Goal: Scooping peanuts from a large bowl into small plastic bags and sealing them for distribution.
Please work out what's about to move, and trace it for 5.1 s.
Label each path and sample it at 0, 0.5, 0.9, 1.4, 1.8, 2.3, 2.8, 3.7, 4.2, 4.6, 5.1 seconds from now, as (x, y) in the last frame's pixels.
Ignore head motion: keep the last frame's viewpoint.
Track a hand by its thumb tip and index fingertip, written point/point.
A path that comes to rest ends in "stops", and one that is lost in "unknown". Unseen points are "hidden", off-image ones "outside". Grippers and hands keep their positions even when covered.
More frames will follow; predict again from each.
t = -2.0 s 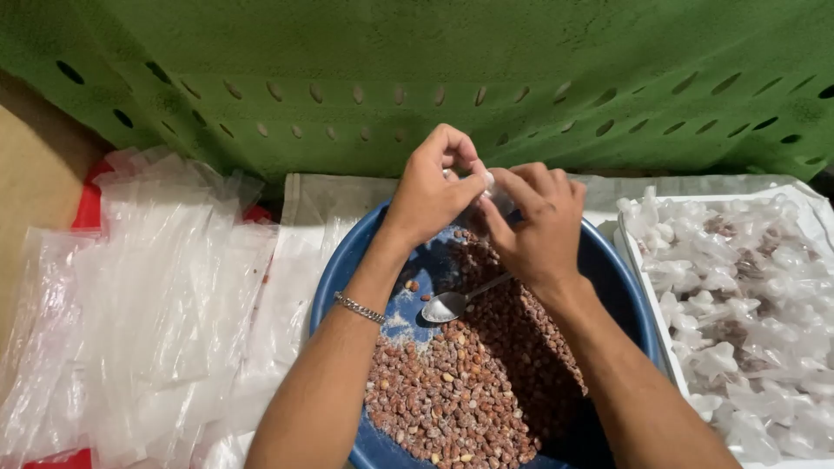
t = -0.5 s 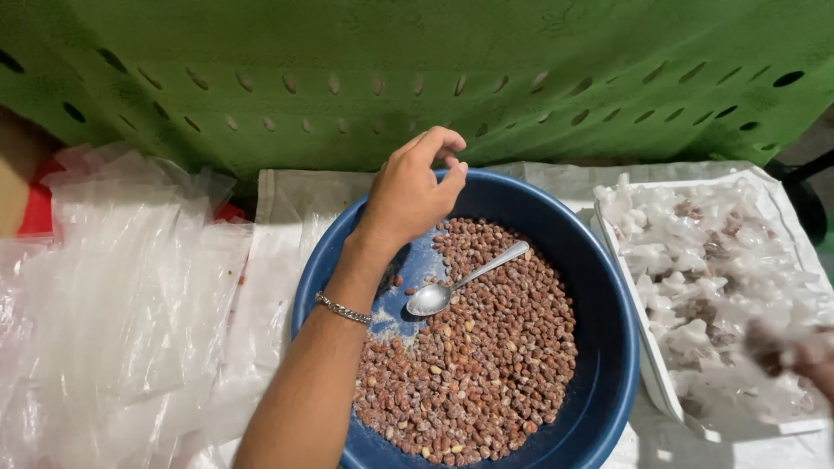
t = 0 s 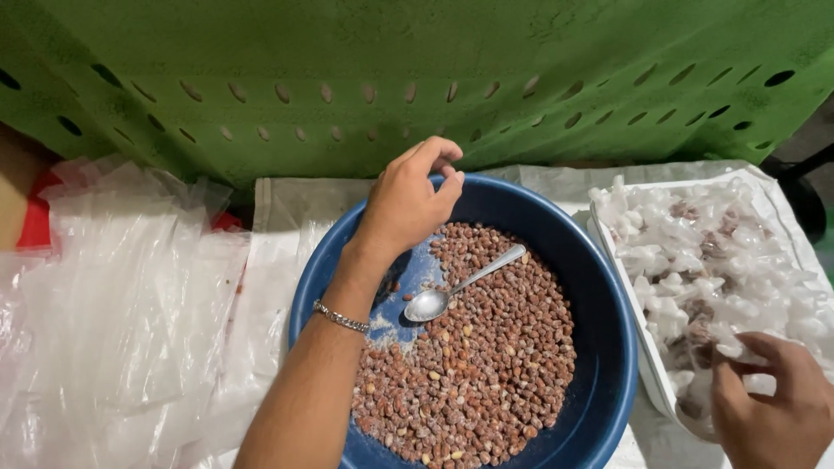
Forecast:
metal spoon: (461, 285) (461, 285) (461, 285) (461, 285) (461, 285) (461, 285) (461, 285) (461, 285) (461, 285) (445, 294) (417, 286)
knotted packet of peanuts: (714, 341) (694, 322) hidden hidden hidden hidden hidden hidden hidden hidden hidden
small clear plastic bag: hidden hidden hidden hidden hidden (185, 225) (460, 255) (432, 209) (432, 210) (431, 232) (422, 228)
left hand: (455, 175)/(459, 162) (458, 176)/(459, 161) (449, 193)/(452, 200) (436, 219)/(444, 203) (228, 235)/(209, 228) (178, 225)/(185, 217) (430, 257)/(470, 255) (451, 149)/(438, 131) (452, 151)/(452, 144) (453, 189)/(462, 186) (457, 193)/(461, 194)
right hand: (728, 352)/(746, 335) (687, 377)/(672, 333) (500, 279)/(500, 296) (462, 275)/(448, 245) (429, 247)/(449, 257) (433, 221)/(472, 256) (454, 175)/(427, 237) (417, 232)/(422, 247) (402, 239)/(403, 250) (466, 299)/(461, 285) (463, 299)/(446, 281)

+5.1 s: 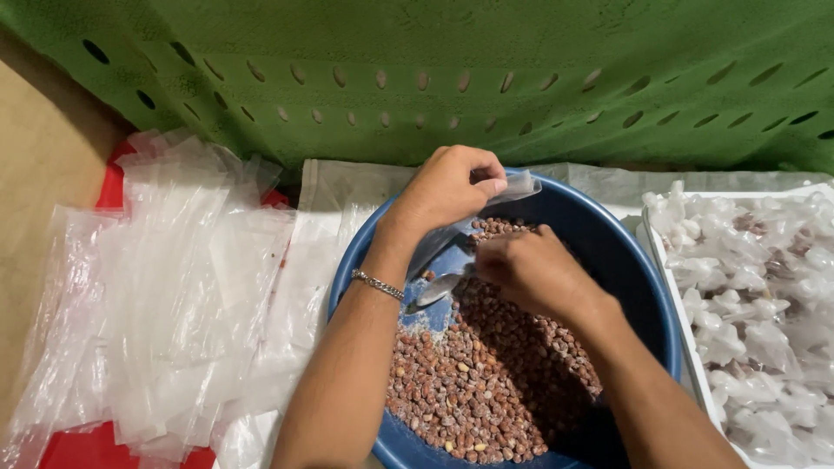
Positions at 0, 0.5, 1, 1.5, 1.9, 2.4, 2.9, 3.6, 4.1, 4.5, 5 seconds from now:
metal spoon: (459, 279) (421, 299) (425, 313) (428, 320) (439, 320) (607, 305) (663, 251) (670, 241) (655, 250) (641, 232) (621, 203)
small clear plastic bag: (464, 221) (466, 226) (463, 228) (463, 229) (466, 229) (492, 244) (501, 256) (503, 251) (498, 253) (512, 263) (512, 256)
left hand: (502, 189)/(506, 190) (505, 190)/(507, 192) (506, 190)/(507, 194) (506, 192)/(507, 195) (509, 191)/(510, 193) (537, 221)/(532, 226) (545, 245)/(541, 241) (536, 239)/(538, 237) (538, 226)/(540, 227) (535, 258)/(559, 237) (539, 253)/(556, 244)
right hand: (498, 297)/(482, 277) (437, 284)/(443, 285) (439, 305)/(443, 304) (454, 319)/(440, 308) (456, 332)/(451, 318) (619, 308)/(618, 315) (690, 257)/(690, 262) (697, 252)/(691, 248) (675, 259)/(677, 259) (663, 224)/(671, 231) (653, 201)/(652, 201)

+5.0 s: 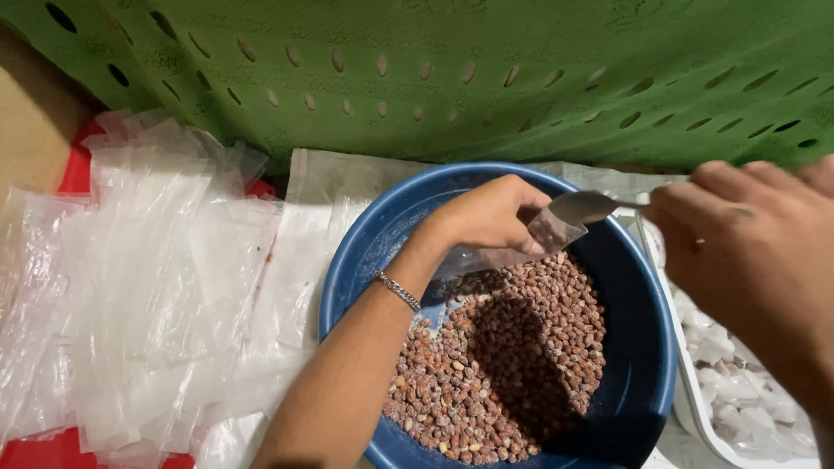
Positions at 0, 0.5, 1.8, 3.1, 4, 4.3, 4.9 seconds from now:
metal spoon: (623, 205) (530, 308) (526, 315) stops
small clear plastic bag: (508, 255) (498, 229) (526, 180) (599, 137) (492, 166) (498, 173) (504, 216)
left hand: (536, 252)/(553, 244) (533, 214)/(550, 190) (492, 214)/(507, 205) (508, 175)/(506, 164) (480, 159)/(485, 149) (480, 174)/(489, 164) (511, 205)/(531, 170)
right hand: (652, 204)/(650, 203) (559, 327)/(553, 311) (552, 141)/(555, 148) (702, 108)/(693, 142) (510, 183)/(508, 183) (525, 175)/(526, 164) (515, 188)/(518, 182)

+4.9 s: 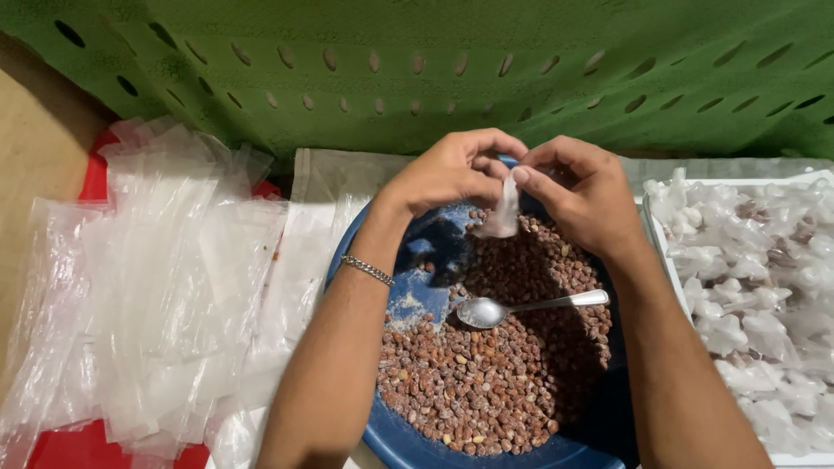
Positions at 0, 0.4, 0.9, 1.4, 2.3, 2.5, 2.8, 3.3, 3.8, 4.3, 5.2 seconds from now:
small clear plastic bag: (503, 206) (523, 192) (479, 165) (501, 210) (493, 194) (502, 166) (506, 173) (521, 173) (544, 178) (539, 181) (526, 161)
left hand: (510, 195)/(530, 158) (539, 185)/(546, 144) (511, 145)/(517, 133) (497, 204)/(498, 211) (518, 166)/(512, 165) (513, 172)/(505, 163) (506, 173)/(510, 169) (524, 159)/(526, 156) (518, 173)/(542, 140) (516, 166)/(525, 143) (505, 147)/(515, 129)
right hand: (514, 177)/(516, 171) (532, 161)/(536, 177) (564, 148)/(549, 185) (515, 183)/(506, 200) (506, 183)/(501, 202) (489, 196)/(486, 214) (511, 186)/(523, 178) (507, 169)/(511, 169) (535, 166)/(532, 173) (528, 160)/(514, 164) (523, 168)/(511, 164)

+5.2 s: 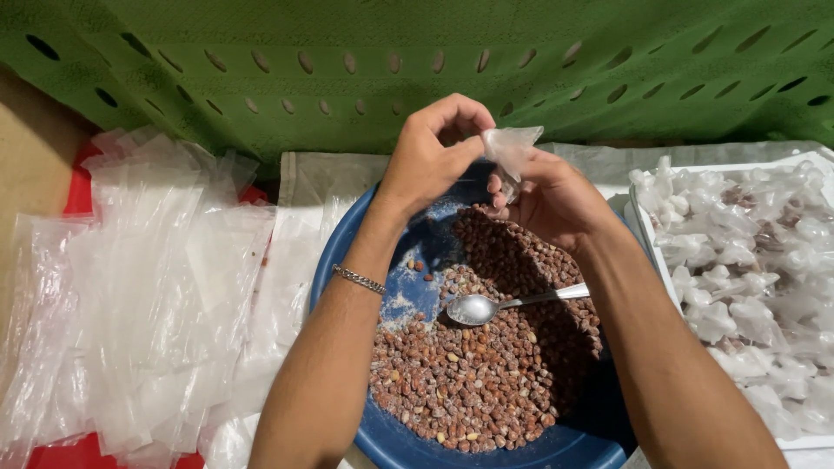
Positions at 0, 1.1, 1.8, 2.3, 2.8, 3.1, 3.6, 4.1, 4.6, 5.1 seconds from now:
small clear plastic bag: (508, 156) (500, 173) (724, 199) hidden hidden hidden hidden hidden hidden hidden
small clear plastic bag: hidden hidden hidden hidden hidden hidden hidden (402, 221) (480, 228) (472, 184)
left hand: (486, 143)/(494, 124) (489, 150)/(496, 119) (500, 133)/(511, 116) (482, 144)/(495, 133) (449, 205)/(460, 193) (262, 232)/(262, 209) (221, 259)/(218, 255) (417, 210)/(412, 209) (504, 205)/(479, 219) (495, 127)/(493, 109)
right hand: (506, 162)/(494, 159) (499, 158)/(491, 146) (738, 189)/(740, 161) (527, 159)/(532, 144) (457, 246)/(465, 236) (472, 245)/(460, 226) (464, 246)/(458, 231) (448, 164)/(417, 226) (480, 176)/(481, 161) (447, 210)/(444, 210)

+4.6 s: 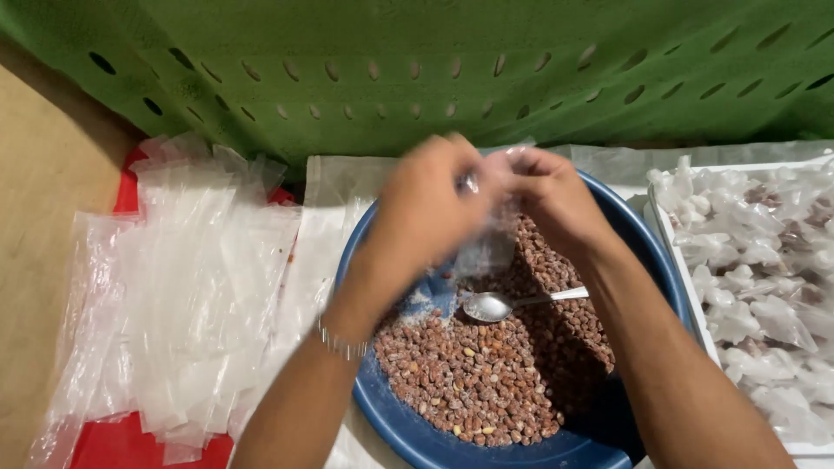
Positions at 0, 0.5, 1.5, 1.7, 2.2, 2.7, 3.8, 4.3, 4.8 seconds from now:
metal spoon: (532, 301) (532, 301) (525, 300) (529, 301) (474, 278) (467, 312) (645, 249) (633, 247) (619, 242)
small clear plastic bag: (490, 228) (483, 186) (496, 220) (501, 229) (499, 226) (504, 234) (509, 264) (500, 265) (514, 267)
left hand: (512, 205)/(489, 219) (505, 131)/(504, 114) (521, 179)/(529, 170) (524, 186)/(524, 193) (521, 188)/(524, 191) (530, 211)/(529, 206) (523, 255)/(527, 255) (522, 248)/(519, 251) (506, 247)/(533, 249)
right hand: (490, 178)/(492, 164) (459, 211)/(457, 212) (549, 305)/(546, 291) (568, 301)/(567, 304) (511, 280)/(503, 273) (497, 324)/(484, 303) (674, 258)/(685, 253) (665, 254)/(673, 249) (645, 249)/(654, 240)

